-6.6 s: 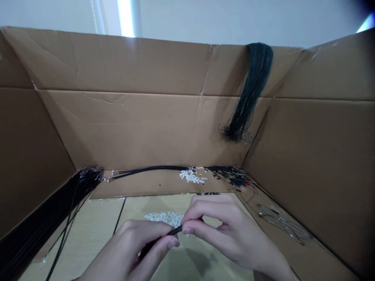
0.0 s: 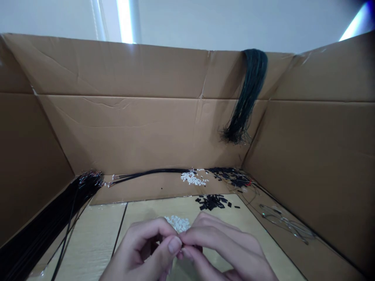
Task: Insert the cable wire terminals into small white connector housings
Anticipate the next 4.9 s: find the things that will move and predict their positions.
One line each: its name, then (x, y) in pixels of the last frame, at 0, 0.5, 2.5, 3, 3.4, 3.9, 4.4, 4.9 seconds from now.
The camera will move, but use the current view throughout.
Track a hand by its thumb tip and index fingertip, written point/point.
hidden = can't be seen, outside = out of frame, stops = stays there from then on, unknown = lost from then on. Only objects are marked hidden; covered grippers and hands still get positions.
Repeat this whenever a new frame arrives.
black multi-wire cable: (154, 246) (160, 239) hidden hidden (180, 254) (172, 242) (156, 253) (162, 247)
black heat-shrink sleeve: hidden hidden hidden hidden hidden (191, 232) (182, 238) hidden

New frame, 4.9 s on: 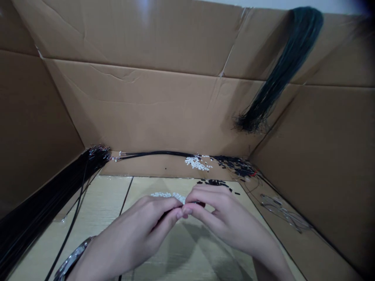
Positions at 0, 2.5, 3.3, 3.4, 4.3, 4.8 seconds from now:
black multi-wire cable: (167, 214) hidden outside outside outside (229, 279)
small white connector housing: hidden hidden (178, 216) (179, 226) stops

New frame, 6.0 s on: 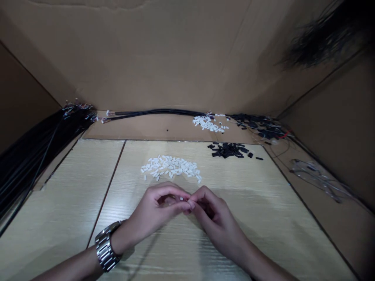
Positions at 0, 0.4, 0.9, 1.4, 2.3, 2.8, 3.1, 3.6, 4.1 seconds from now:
black multi-wire cable: (252, 277) (248, 275) (250, 276) (247, 274) outside outside outside outside outside
left hand: (191, 207)/(192, 200) (188, 200)/(189, 200) (187, 199)/(187, 198) (187, 198)/(185, 199) (186, 197)/(185, 197) (186, 199)/(185, 199) (186, 198)/(186, 198) (183, 195)/(189, 193) (185, 199)/(186, 193)
right hand: (189, 202)/(191, 209) (190, 196)/(191, 202) (187, 200)/(190, 205) (186, 198)/(190, 202) (189, 193)/(190, 198) (189, 195)/(191, 198) (189, 198)/(191, 200) (189, 202)/(190, 206) (202, 204)/(196, 203)

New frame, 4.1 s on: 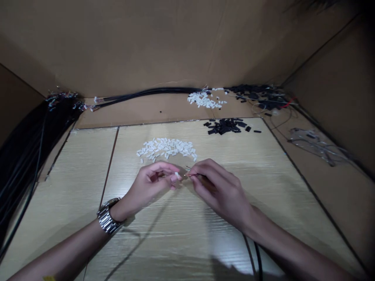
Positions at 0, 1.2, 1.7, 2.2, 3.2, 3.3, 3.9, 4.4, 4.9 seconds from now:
black multi-wire cable: (253, 251) (195, 182) (201, 184) (202, 184) (203, 184) (203, 185) (203, 185) (202, 186) (201, 188)
small white connector housing: (178, 176) (179, 182) (180, 182) (180, 184) stops
left hand: (179, 177)/(180, 171) (177, 185)/(178, 170) (178, 185)/(181, 171) (178, 186)/(182, 182) (179, 185)/(181, 182) (178, 185)/(181, 183) (178, 185)/(180, 183) (177, 188)/(182, 184) (177, 189)/(181, 184)
right hand: (195, 179)/(188, 179) (189, 188)/(187, 186) (188, 188)/(190, 189) (189, 187)/(189, 189) (190, 188)/(192, 190) (189, 189)/(191, 189) (190, 189)/(191, 189) (189, 190)/(189, 190) (187, 189)/(187, 189)

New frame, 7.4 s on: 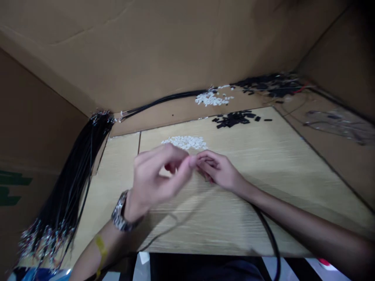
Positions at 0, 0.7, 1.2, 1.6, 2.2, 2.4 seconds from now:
black multi-wire cable: (268, 230) (271, 226) (263, 219) (265, 219) stops
left hand: (190, 160)/(184, 170) (196, 160)/(193, 161) stops

